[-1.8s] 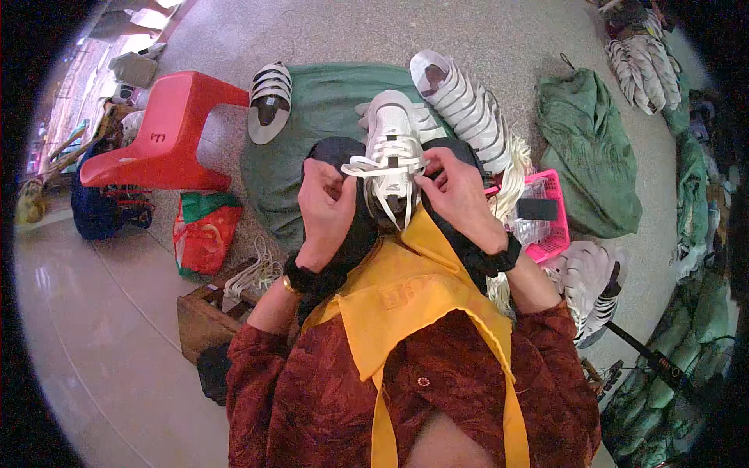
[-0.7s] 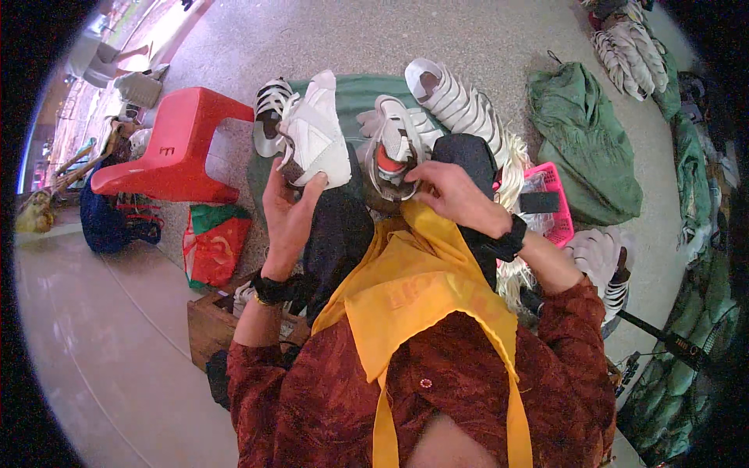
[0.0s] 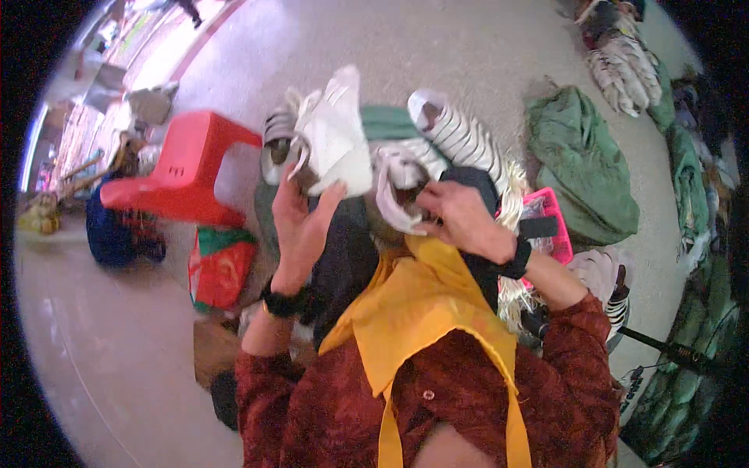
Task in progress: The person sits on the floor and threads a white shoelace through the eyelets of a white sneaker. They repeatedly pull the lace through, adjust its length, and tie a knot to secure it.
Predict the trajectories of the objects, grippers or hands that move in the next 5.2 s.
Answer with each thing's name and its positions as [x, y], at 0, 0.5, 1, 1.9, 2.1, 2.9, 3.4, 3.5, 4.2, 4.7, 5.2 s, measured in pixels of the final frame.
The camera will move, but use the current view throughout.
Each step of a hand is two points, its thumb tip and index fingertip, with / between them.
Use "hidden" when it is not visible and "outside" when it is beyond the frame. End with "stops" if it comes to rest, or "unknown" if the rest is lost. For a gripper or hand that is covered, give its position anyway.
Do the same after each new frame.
laced white sneaker upper: [335, 138] [340, 94] [307, 76] [300, 117] [302, 122] [382, 159] [396, 176] [398, 174] [381, 182] hidden hidden
white sneaker upper with brown lining: [400, 187] [404, 178] [451, 216] [547, 127] [544, 128] [550, 132] [497, 151] [471, 162] [406, 176] [401, 182] [399, 178]
left hand: [338, 185]/[316, 153] [333, 148]/[320, 123] [291, 107]/[283, 89] [281, 141]/[276, 125] [280, 146]/[274, 131] [390, 210]/[377, 190] [410, 237]/[413, 216] [412, 241]/[415, 216] [395, 218]/[381, 198] [386, 219]/[378, 205] [403, 226]/[409, 210]
right hand: [423, 230]/[421, 209] [426, 227]/[421, 202] [512, 251]/[502, 207] [587, 178]/[577, 171] [587, 178]/[578, 172] [593, 185]/[583, 176] [529, 195]/[523, 180] [492, 215]/[501, 192] [427, 239]/[420, 225] [416, 247]/[409, 239] [420, 250]/[407, 237]

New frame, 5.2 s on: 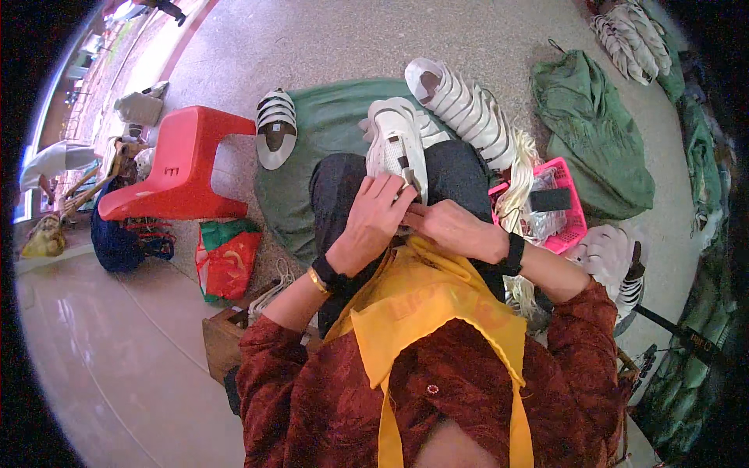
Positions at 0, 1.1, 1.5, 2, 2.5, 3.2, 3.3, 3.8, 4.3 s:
white sneaker upper with brown lining: [398, 156] [389, 165] [389, 172] [384, 169] [382, 169] [383, 170] [383, 170] [391, 171] [397, 158]
white shoelace: hidden hidden hidden hidden hidden [521, 208] [530, 200] [555, 159] [543, 82]
left hand: [404, 208]/[410, 191] [379, 204]/[380, 195] [374, 210]/[375, 201] [366, 213]/[369, 204] [367, 213]/[366, 206] [373, 213]/[366, 206] [371, 213]/[366, 205] [374, 210]/[375, 199] [402, 164]/[398, 151]
right hand: [425, 231]/[410, 218] [422, 205]/[420, 190] [494, 211]/[494, 209] [514, 197]/[514, 200] [518, 197]/[517, 199] [529, 199]/[528, 201] [535, 197]/[536, 199] [563, 159]/[558, 159] [554, 101]/[543, 99]

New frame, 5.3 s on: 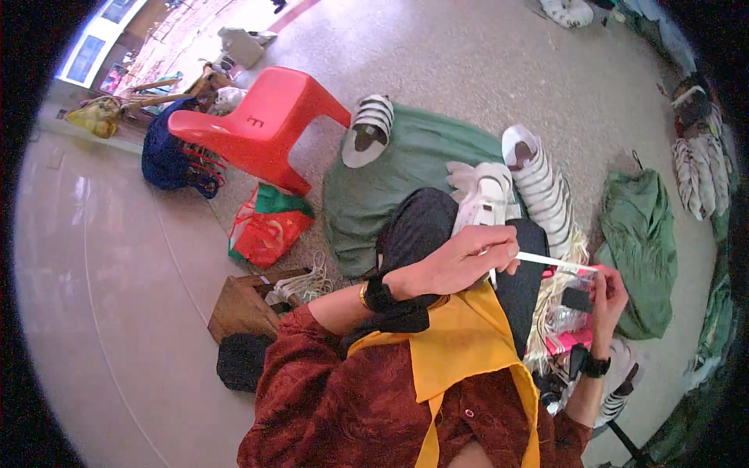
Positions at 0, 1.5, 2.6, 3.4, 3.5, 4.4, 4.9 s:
white sneaker upper with brown lining: [486, 208] [483, 227] [486, 218] [478, 233] stops
white shoelace: [552, 262] [547, 234] [481, 249] [503, 227] [502, 227] [491, 219] [487, 212]
left hand: [515, 248]/[509, 270] [468, 235]/[460, 228] [463, 253]/[462, 236] [480, 216]/[470, 209] [480, 216]/[471, 210] [476, 215]/[467, 208] [473, 217]/[469, 209]
right hand: [599, 272]/[596, 273] [547, 249]/[546, 250] [488, 261]/[491, 255] [509, 229]/[510, 231] [506, 228]/[508, 229] [498, 222]/[500, 219] [495, 219]/[497, 215]

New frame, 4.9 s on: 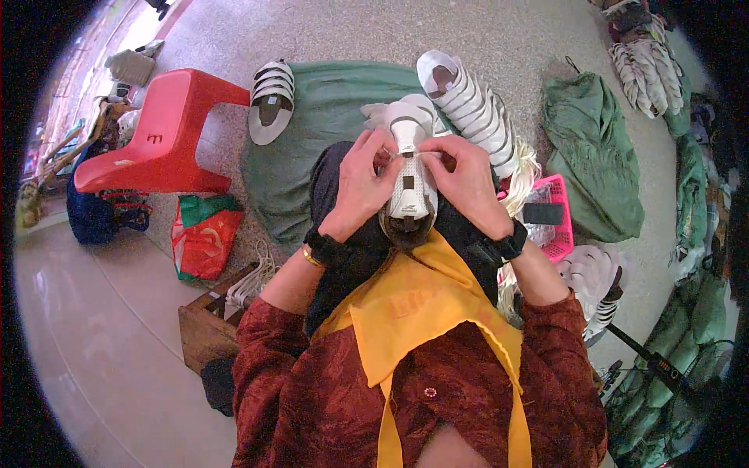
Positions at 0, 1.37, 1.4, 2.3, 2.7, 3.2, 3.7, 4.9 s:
white shoelace: [413, 150] [390, 156] [389, 157] [401, 155] [396, 157] [401, 155] [388, 155] [400, 155]
left hand: [399, 160]/[391, 152] [308, 167]/[304, 169] [312, 169]/[308, 170] [333, 172]/[329, 167] [331, 170]/[329, 168] [325, 176]/[325, 168] [244, 184]/[245, 172] [130, 225]/[127, 227]
right hand: [425, 155]/[426, 150] [435, 164]/[432, 151] [436, 165]/[433, 151] [450, 170]/[451, 161] [460, 160]/[455, 151] [474, 158]/[469, 149] [544, 181]/[540, 170] [628, 217]/[626, 212]

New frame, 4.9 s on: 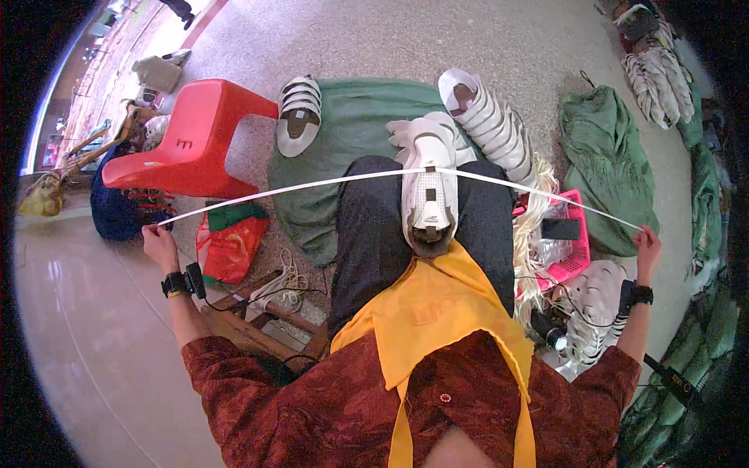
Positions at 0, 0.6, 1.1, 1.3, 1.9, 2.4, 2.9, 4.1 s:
left hand: [157, 224]/[154, 225] [165, 221]/[162, 221] [140, 191]/[138, 196] [265, 216]/[261, 217] [402, 185]/[397, 183] [408, 173]/[402, 174] [409, 173]/[406, 171] [413, 170]/[405, 169]
right hand: [642, 229]/[641, 224] [643, 236]/[641, 233] [642, 198]/[637, 198] [610, 229]/[603, 223] [467, 174]/[464, 167] [458, 164]/[457, 163] [452, 167]/[455, 163] [450, 163]/[456, 163]

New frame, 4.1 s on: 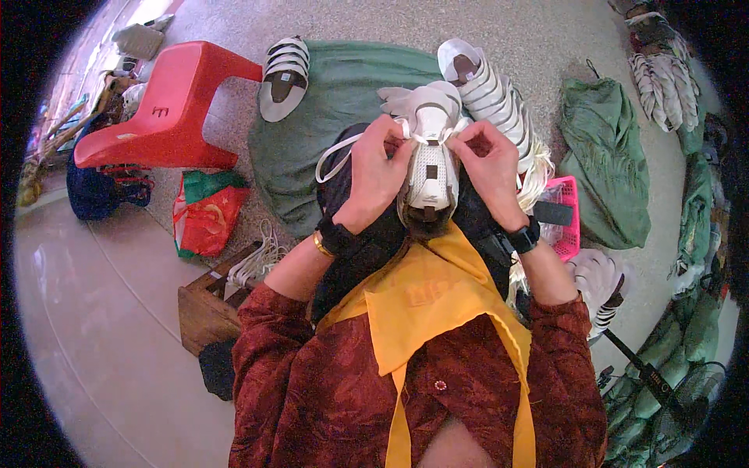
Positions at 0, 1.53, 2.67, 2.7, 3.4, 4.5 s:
white sneaker upper with brown lining: [429, 167] [432, 172] [427, 168] [428, 168] [428, 166] [452, 189]
white shoelace: [429, 142] [429, 142] [348, 146] [349, 145] [352, 146] [478, 143]
left hand: [410, 143]/[402, 141] [438, 150]/[409, 137] [415, 151]/[410, 132] [414, 152]/[410, 133] [410, 149]/[403, 140] [465, 142]/[466, 145]
right hand: [452, 138]/[458, 138] [453, 153]/[453, 145] [428, 148]/[429, 142] [428, 149]/[428, 142] [432, 150]/[438, 149] [518, 120]/[504, 113]

